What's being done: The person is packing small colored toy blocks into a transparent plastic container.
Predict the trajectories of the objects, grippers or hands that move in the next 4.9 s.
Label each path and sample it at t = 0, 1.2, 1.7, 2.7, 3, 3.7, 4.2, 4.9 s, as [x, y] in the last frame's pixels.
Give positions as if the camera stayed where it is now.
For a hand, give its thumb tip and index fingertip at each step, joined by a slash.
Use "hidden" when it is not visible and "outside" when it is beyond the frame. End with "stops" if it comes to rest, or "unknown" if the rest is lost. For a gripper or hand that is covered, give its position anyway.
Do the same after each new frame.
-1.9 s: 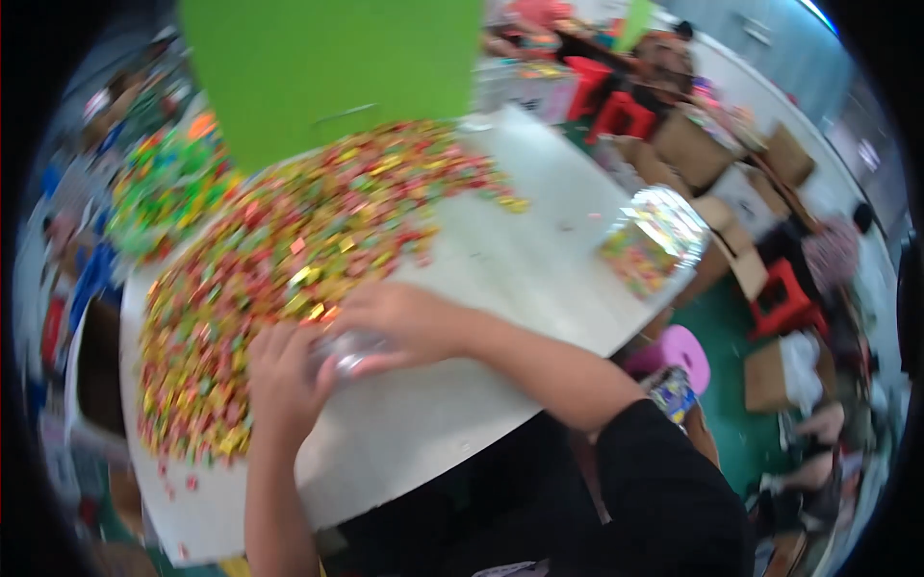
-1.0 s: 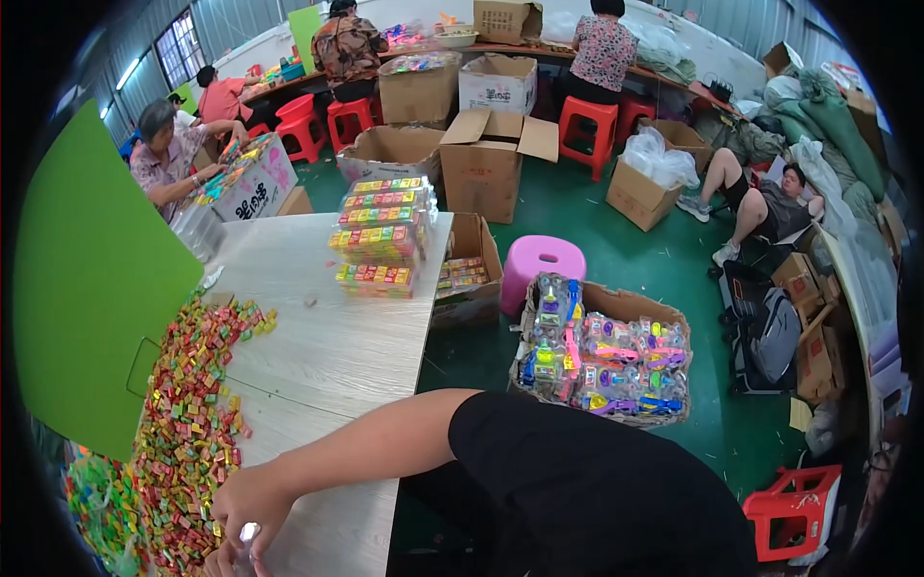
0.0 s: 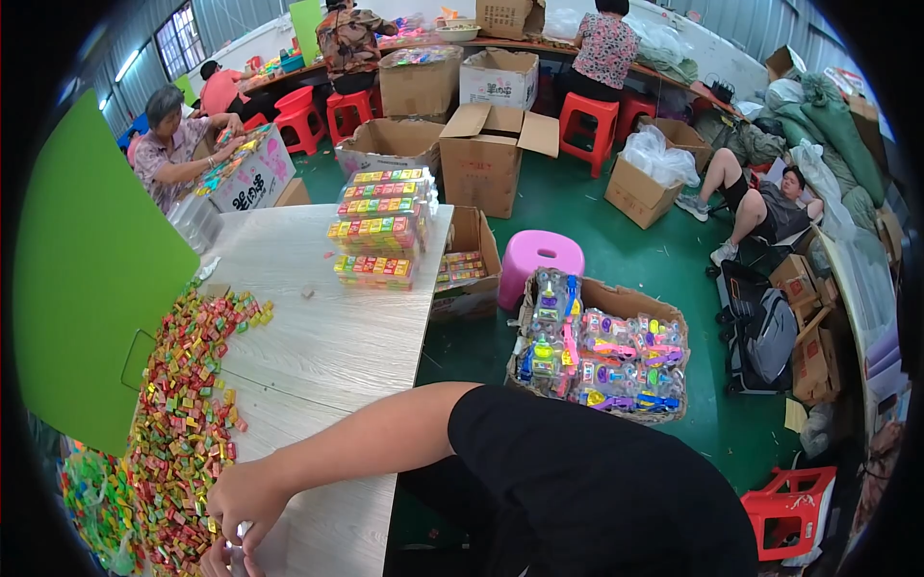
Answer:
stack of clear plastic trays: [240, 541] [241, 553] [251, 539] [238, 524] [239, 524] [243, 523] [247, 525] [251, 525]
left hand: [246, 548]/[219, 541] [246, 553]/[222, 546] [265, 545]/[231, 532] [251, 538]/[228, 536] [249, 538]/[228, 537] [255, 537]/[233, 537] stops
right hand: [253, 552]/[246, 544] [262, 555]/[243, 539] [271, 535]/[251, 526] [252, 522]/[211, 493] [251, 520]/[208, 492] [257, 502]/[215, 496] [258, 494]/[217, 499] [249, 488]/[231, 502]

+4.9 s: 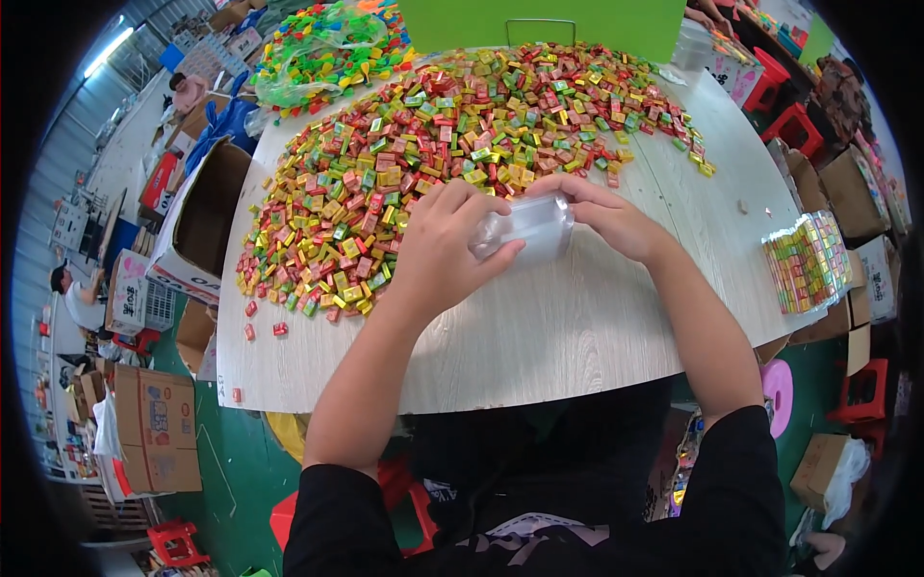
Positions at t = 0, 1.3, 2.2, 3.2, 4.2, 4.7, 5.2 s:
stack of clear plastic trays: [521, 229] [527, 255] [511, 256] [521, 262] [512, 269] [517, 267] [525, 265]
left hand: [513, 246]/[500, 215] [514, 270]/[504, 230] [495, 276]/[498, 221] [516, 268]/[514, 209] [514, 265]/[503, 203] [510, 291]/[516, 231] [549, 283]/[513, 226]
right hand: [567, 215]/[528, 196] [547, 211]/[527, 216] [541, 228]/[512, 230] [527, 222]/[499, 232] [519, 265]/[497, 253] [527, 230]/[504, 243] [521, 228]/[502, 242]

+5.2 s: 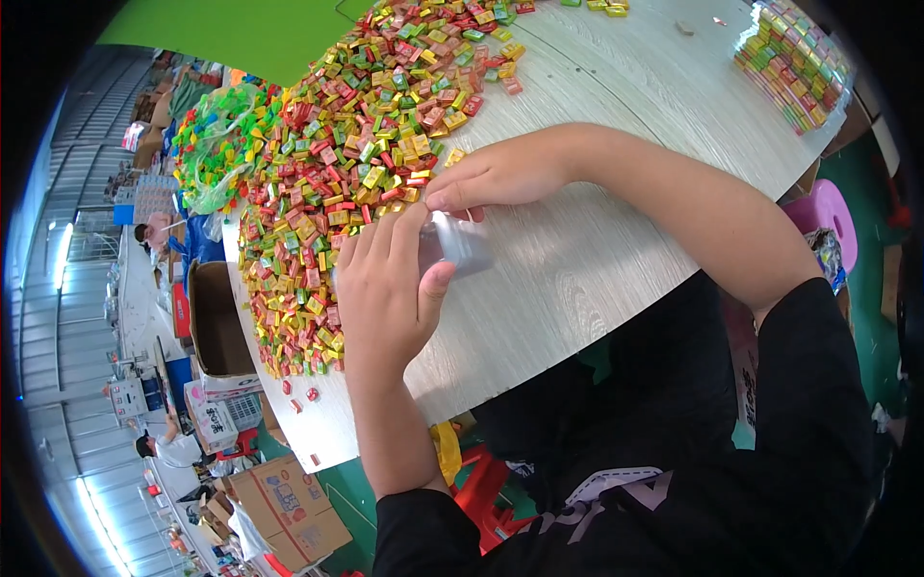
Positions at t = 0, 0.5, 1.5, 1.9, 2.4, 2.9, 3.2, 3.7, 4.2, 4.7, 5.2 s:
stack of clear plastic trays: [445, 245] [439, 245] [423, 257] [437, 236] [495, 236] [542, 266] stops
left hand: [459, 262]/[419, 209] [465, 260]/[419, 205] [389, 242]/[393, 229] [398, 228]/[401, 232] [473, 223]/[461, 232] [461, 209]/[456, 174] [483, 205]/[480, 185] [498, 205]/[479, 168] [505, 210]/[483, 174] stops
right hand: [426, 206]/[433, 222] [427, 206]/[435, 222] [435, 270]/[397, 233] [445, 242]/[409, 219] [511, 68]/[510, 56] [508, 97]/[505, 88] [514, 110]/[508, 103] [540, 95]/[522, 91] [518, 93]/[520, 77] [533, 95]/[525, 82] [518, 84]/[504, 70]

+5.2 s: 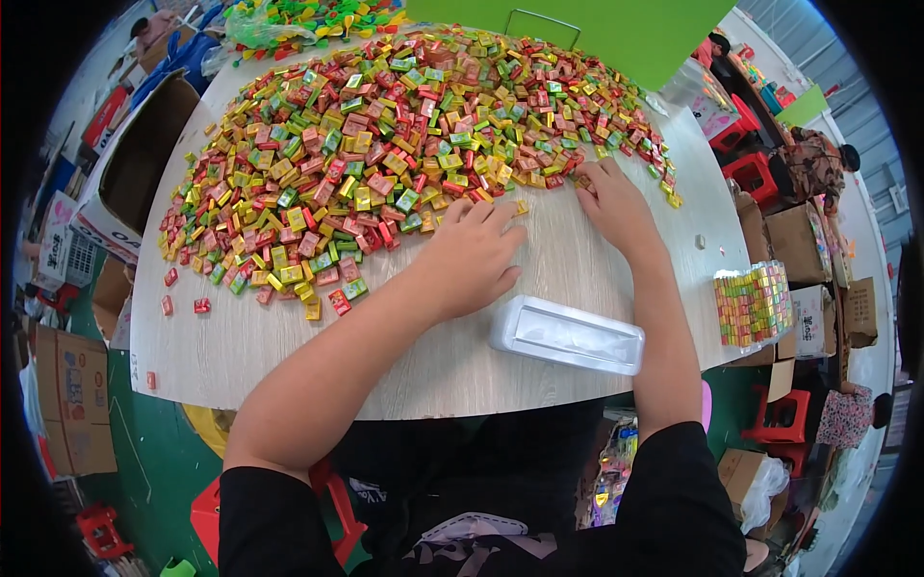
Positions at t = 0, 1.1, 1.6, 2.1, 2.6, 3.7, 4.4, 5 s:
row of small colored blocks: hidden hidden hidden hidden [575, 214] [564, 223] [568, 221] [560, 242]
left hand: [510, 270]/[517, 237] [508, 272]/[518, 233] [508, 273]/[517, 236] [509, 273]/[518, 236] [506, 273]/[519, 235] [490, 253]/[511, 221] [543, 223]/[571, 191] [546, 253]/[557, 233]
right hand: [582, 192]/[581, 174] [559, 206]/[559, 181] [569, 208]/[568, 187] [547, 197]/[546, 166] [583, 199]/[565, 192] [586, 224]/[584, 220] [566, 254]/[592, 234] [561, 259]/[571, 239]

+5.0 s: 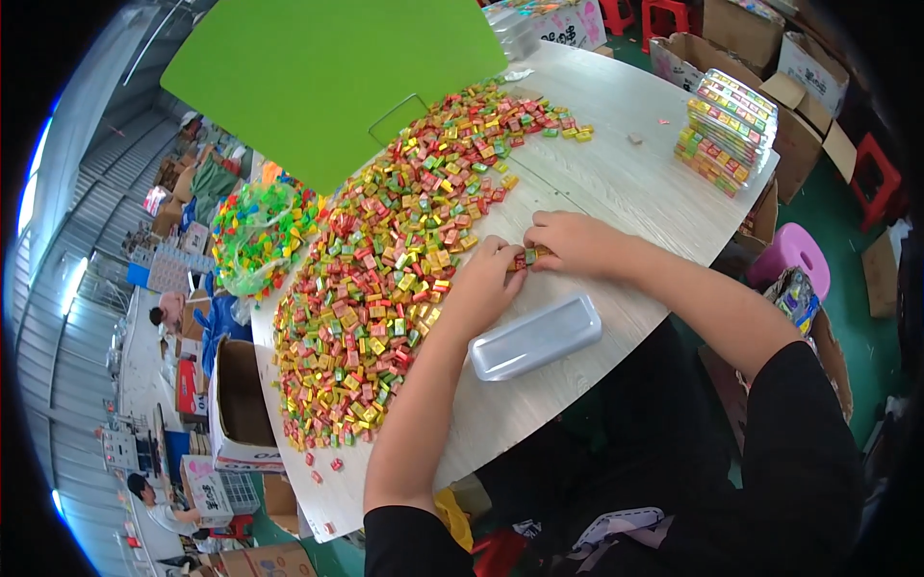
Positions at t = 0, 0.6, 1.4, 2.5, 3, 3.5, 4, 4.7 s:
row of small colored blocks: [525, 258] [488, 305] stops
small yellow block: hidden hidden [484, 267] [489, 262] [506, 253] [518, 265] [515, 277] [520, 278]
left hand: [522, 275]/[519, 254] [485, 324]/[476, 298] [460, 311]/[440, 282] [449, 328]/[444, 314] [459, 335]/[449, 330] [467, 338]/[456, 327] [471, 335]/[464, 310] [489, 332]/[478, 311]
right hand: [537, 268]/[534, 247] [504, 314]/[489, 299] [493, 266]/[489, 257] [499, 262]/[496, 256] [511, 253]/[517, 245] [533, 268]/[533, 260] [532, 292]/[511, 273] [522, 298]/[506, 285]

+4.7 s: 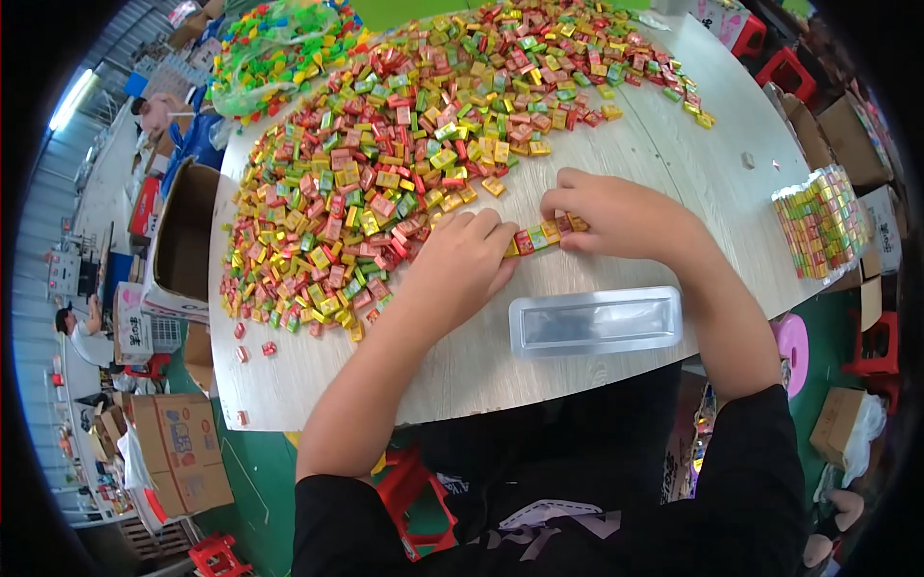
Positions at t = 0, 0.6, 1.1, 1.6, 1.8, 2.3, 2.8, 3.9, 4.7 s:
stack of clear plastic trays: [596, 322] [596, 322] [596, 322] [596, 322] [596, 322] [598, 322] [588, 313] [561, 336] [580, 341]
row of small colored blocks: [537, 237] [525, 235] [520, 226] [524, 186] [574, 245] [606, 317] [592, 309] [573, 337] [811, 247]
small red block: hidden hidden hidden hidden hidden hidden [526, 310] [505, 325] hidden
single clear plastic tray: hidden hidden hidden hidden hidden [600, 310] [589, 304] [567, 333] [812, 248]
left hand: [512, 263]/[511, 234] [513, 254]/[504, 227] [515, 242]/[506, 220] [513, 207]/[503, 173] [549, 259]/[545, 220] [572, 335]/[567, 277] [546, 362]/[526, 303] [522, 353]/[478, 283] [522, 366]/[489, 291]
right hand: [569, 244]/[557, 220] [546, 247]/[539, 222] [538, 235]/[534, 213] [548, 197]/[542, 166] [594, 253]/[594, 218] [625, 337]/[628, 285] [628, 353]/[631, 305] [598, 375]/[614, 351] [826, 293]/[832, 284]

